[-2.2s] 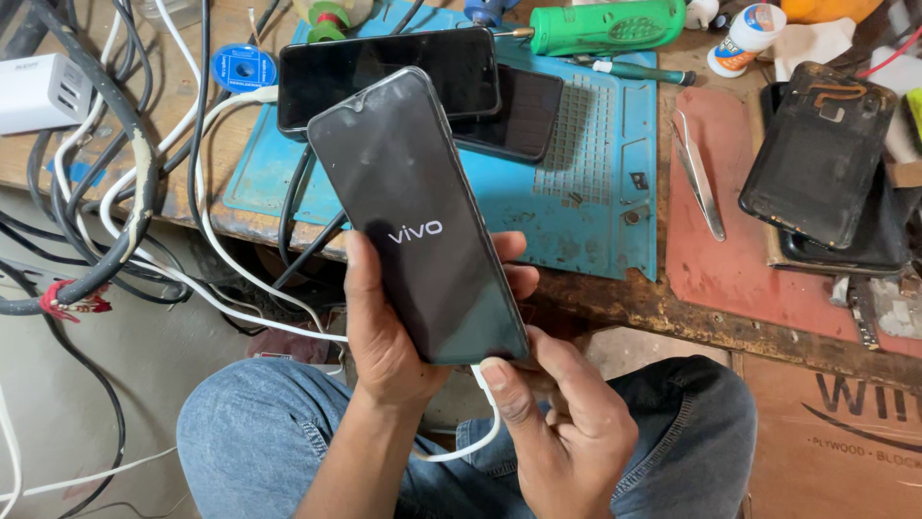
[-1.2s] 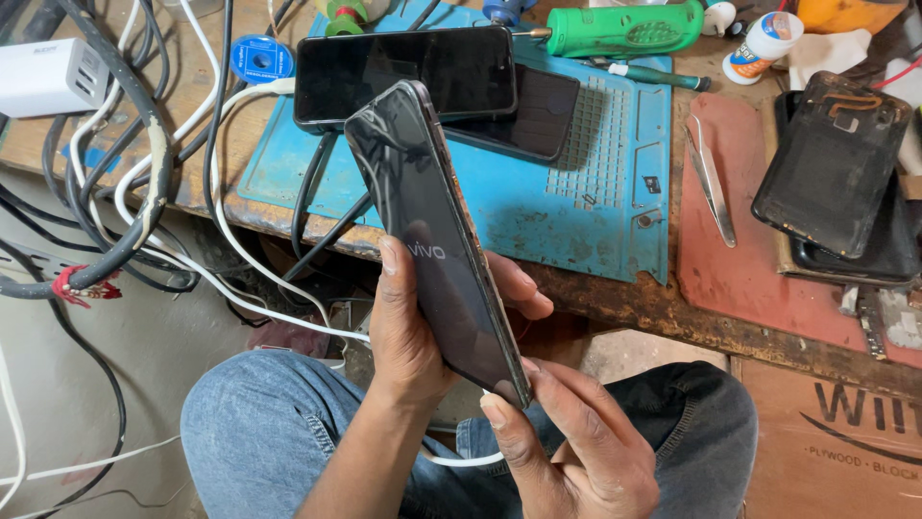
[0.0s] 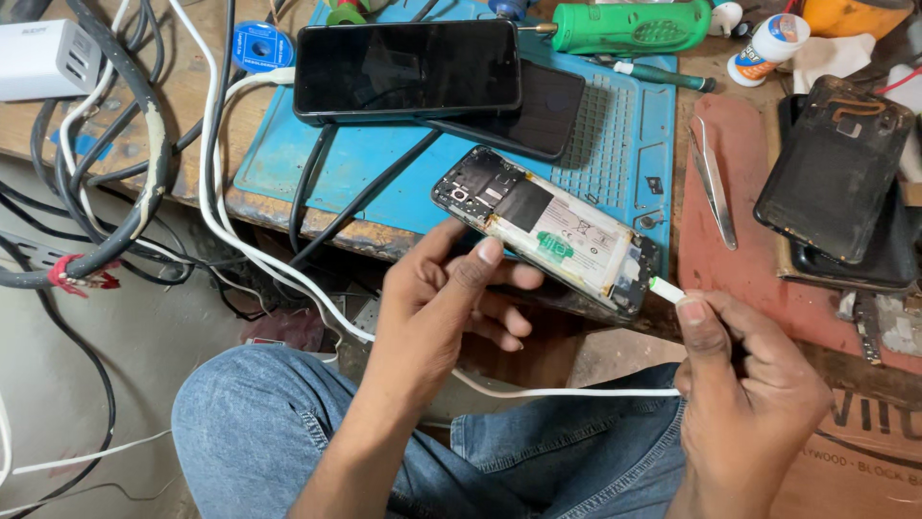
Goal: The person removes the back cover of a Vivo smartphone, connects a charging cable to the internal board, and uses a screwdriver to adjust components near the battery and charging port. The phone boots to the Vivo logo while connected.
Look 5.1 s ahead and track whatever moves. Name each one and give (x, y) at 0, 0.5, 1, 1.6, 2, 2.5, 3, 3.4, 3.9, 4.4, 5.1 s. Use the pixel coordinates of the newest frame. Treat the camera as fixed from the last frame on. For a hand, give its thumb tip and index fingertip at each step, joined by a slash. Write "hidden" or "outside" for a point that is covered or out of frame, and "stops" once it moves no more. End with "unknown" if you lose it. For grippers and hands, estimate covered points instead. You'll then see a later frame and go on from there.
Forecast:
Vivo smartphone with exposed battery: (547, 234) (532, 228) (518, 231) (512, 236) (519, 239) (519, 254) (509, 249) stops
white charging cable: (555, 392) (534, 416) (543, 396) stops
green precision screwdriver: (658, 75) (658, 75) (661, 91) (766, 92) (701, 190) (678, 203) (642, 190) (634, 187) (657, 180) (636, 192) (648, 183)
small black rectangular speaker part: hidden hidden hidden (677, 102) (649, 213) (622, 234) (609, 225) (599, 216) (605, 214) stops
left hand: (483, 248)/(505, 230) (492, 281)/(456, 217) (517, 294)/(484, 166) (519, 289)/(489, 173) (520, 310)/(514, 190) (523, 324)/(516, 206) (522, 314)/(510, 203) (518, 311)/(507, 200) (522, 306)/(507, 202) stops
right hand: (692, 305)/(700, 295) (673, 282)/(678, 262) (710, 125)/(707, 97) (738, 142)/(753, 120) (678, 266)/(696, 242) (651, 254)/(675, 222) (644, 241)/(674, 204) (638, 236)/(669, 196) (637, 231)/(673, 189) (640, 230)/(684, 184) (639, 225)/(693, 175)

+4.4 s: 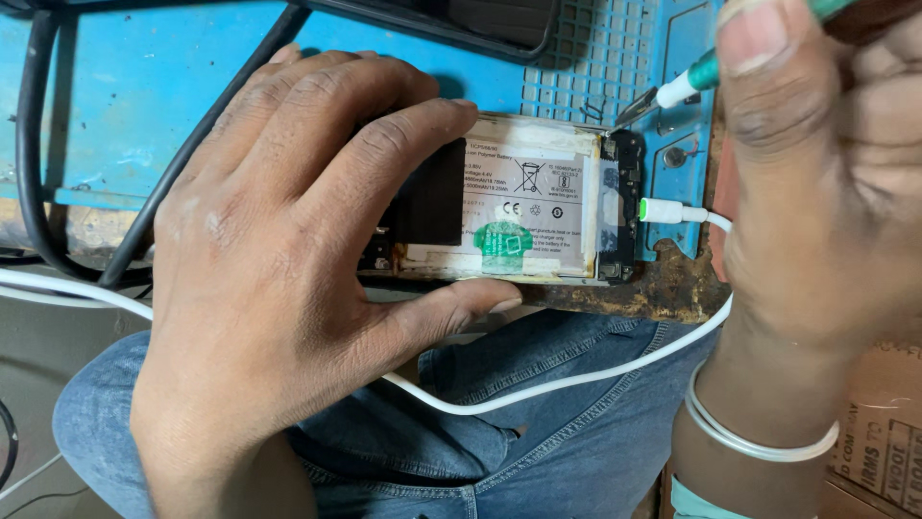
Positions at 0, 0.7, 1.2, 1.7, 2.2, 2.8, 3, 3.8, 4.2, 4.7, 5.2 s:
Vivo smartphone with exposed battery: (465, 199) (462, 203) (462, 201) (458, 202) (453, 199) (452, 203) (446, 203) (440, 209) (440, 208) (432, 209) (438, 213)
green precision screwdriver: (713, 68) (746, 44) (767, 40) (789, 39) (832, 21) outside outside (725, 59) (686, 75) (782, 58) outside
small black rectangular speaker part: (638, 107) (642, 115) (638, 108) (632, 122) (657, 118) (666, 87) (658, 89) hidden hidden hidden (682, 122)
left hand: (501, 297)/(456, 114) (501, 298)/(448, 116) (504, 295)/(447, 113) (501, 298)/(441, 119) (497, 296)/(440, 117) (506, 302)/(439, 115) (502, 296)/(436, 113) (494, 287)/(421, 113) (493, 283)/(421, 115) (483, 290)/(404, 115) (491, 288)/(416, 119)
right hand: (697, 138)/(802, 39) (696, 129)/(832, 15) (705, 126)/outside (699, 124)/outside (709, 116)/outside (709, 103)/outside (710, 96)/outside (632, 93)/outside (668, 82)/outside outside (892, 55)/(841, 33)

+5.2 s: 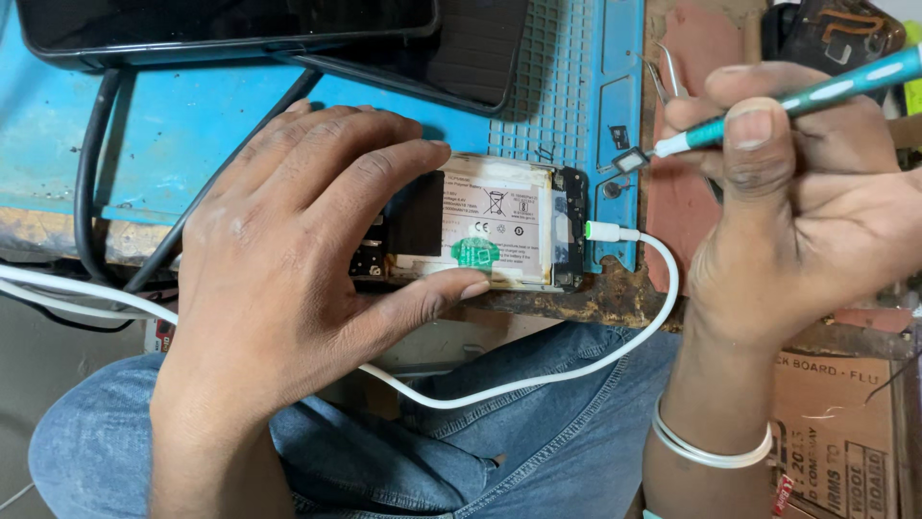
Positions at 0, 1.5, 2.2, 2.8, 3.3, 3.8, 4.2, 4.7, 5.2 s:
green precision screwdriver: (789, 105) (738, 82) (727, 85) (725, 79) (772, 83) outside outside outside (780, 123)
small black rectangular speaker part: (630, 161) (608, 154) (608, 153) (611, 159) (641, 145) (912, 106) (904, 106) outside (624, 188)
right hand: (761, 121)/(736, 104) (695, 112)/(837, 37) (706, 99)/(815, 44) (687, 107)/(798, 41) (743, 113)/(743, 82) outside outside/(919, 105) outside (718, 172)/outside

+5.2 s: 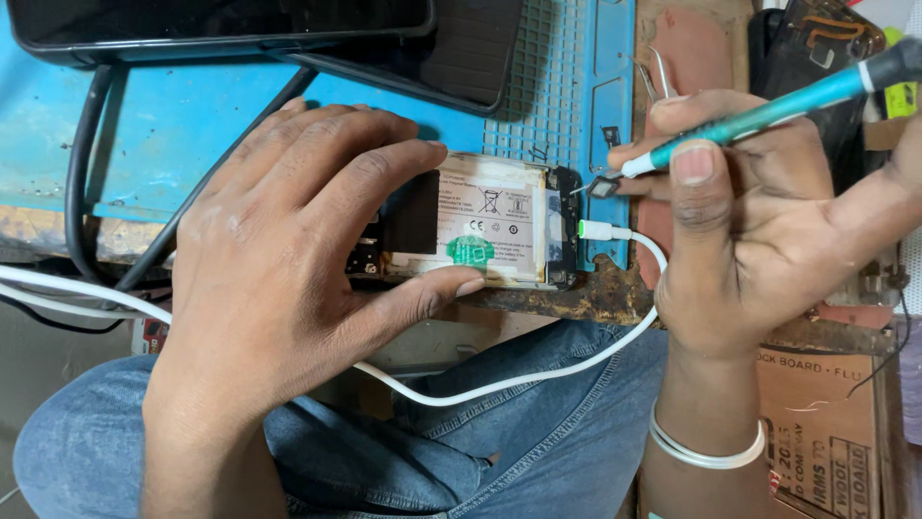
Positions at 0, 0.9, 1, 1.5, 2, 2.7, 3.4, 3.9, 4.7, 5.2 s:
Vivo smartphone with exposed battery: (439, 218) (442, 219) (433, 221) (430, 211) (431, 215) (435, 212) (437, 211) (441, 198) stops
green precision screwdriver: (749, 123) (717, 132) (693, 140) (697, 122) (706, 127) (706, 126) (722, 111) (789, 169) (916, 367) outside
small black rectangular speaker part: (604, 187) (584, 199) (578, 195) (575, 191) (572, 187) (575, 187) (594, 183) (607, 226) hidden hidden
left hand: (475, 280)/(423, 150) (476, 282)/(432, 156) (472, 280)/(431, 156) (463, 281)/(431, 148) (471, 271)/(432, 149) (475, 275)/(432, 151) (475, 273)/(435, 147) (516, 290)/(486, 175) (606, 354)/(607, 316) (690, 307)/(738, 270)
right hand: (693, 171)/(891, 99) (660, 161)/outside (670, 163)/outside (660, 158)/(904, 61) (653, 152)/(880, 48) (650, 152)/(912, 46) (675, 142)/(888, 61) (732, 196)/outside outside outside

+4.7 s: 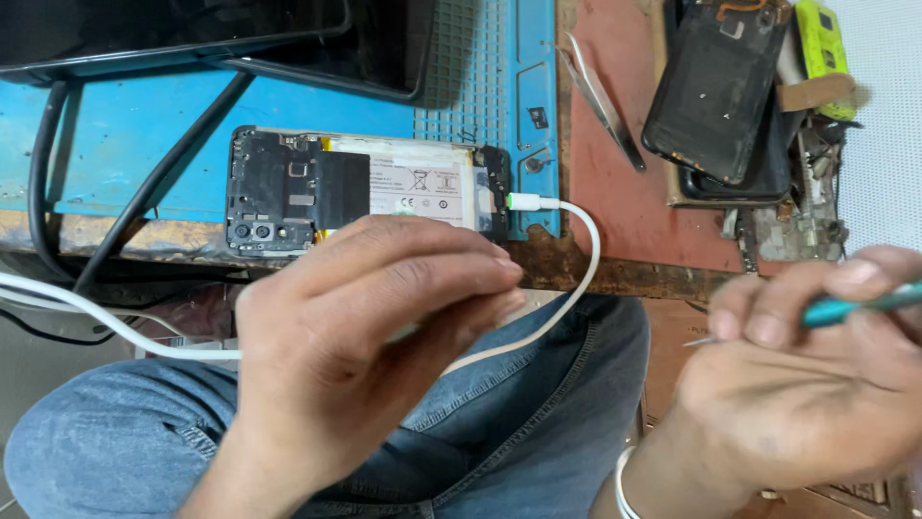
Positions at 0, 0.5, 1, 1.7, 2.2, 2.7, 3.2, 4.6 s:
green precision screwdriver: (843, 308) outside (881, 209) (902, 240) (918, 237) outside outside outside
small clump of metal bits and screws: hidden hidden hidden (818, 223) (841, 237) (882, 205) (914, 206) (863, 205)
left hand: (510, 301)/(500, 262) (626, 270)/(665, 230) (690, 257)/(703, 218) (749, 300)/(745, 275) (788, 229)/(811, 214) (875, 226)/(878, 197) (916, 223)/(911, 213) (892, 231)/(895, 197)
right hand: (849, 327)/(867, 324) (913, 306)/outside (788, 220)/(869, 231) (813, 231)/(884, 248) (811, 229)/(910, 239) (872, 231)/outside (893, 228)/outside (868, 249)/outside

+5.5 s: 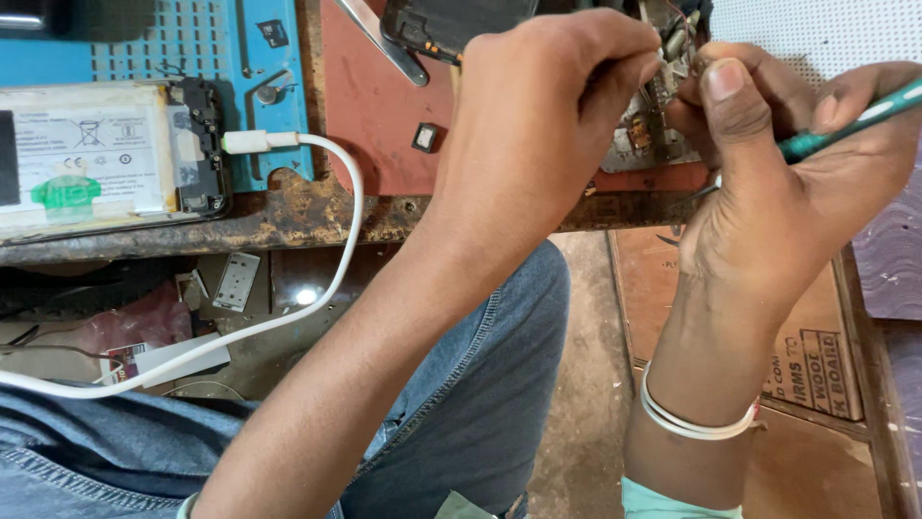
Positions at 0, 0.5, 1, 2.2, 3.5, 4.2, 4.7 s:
green precision screwdriver: (843, 127) (826, 112) (829, 108) (819, 135) hidden hidden hidden
left hand: (645, 62)/(648, 44) (678, 62)/(689, 28) (684, 53)/(688, 24) (683, 63)/(670, 49) (672, 47)/(652, 49) (655, 87)/(638, 54) (656, 66)/(635, 44)
right hand: (731, 84)/(822, 119) (718, 94)/(797, 111) (722, 70)/(793, 101) (726, 88)/(779, 118) (630, 68)/(620, 66) (633, 71)/(622, 72) (661, 79)/(648, 85)

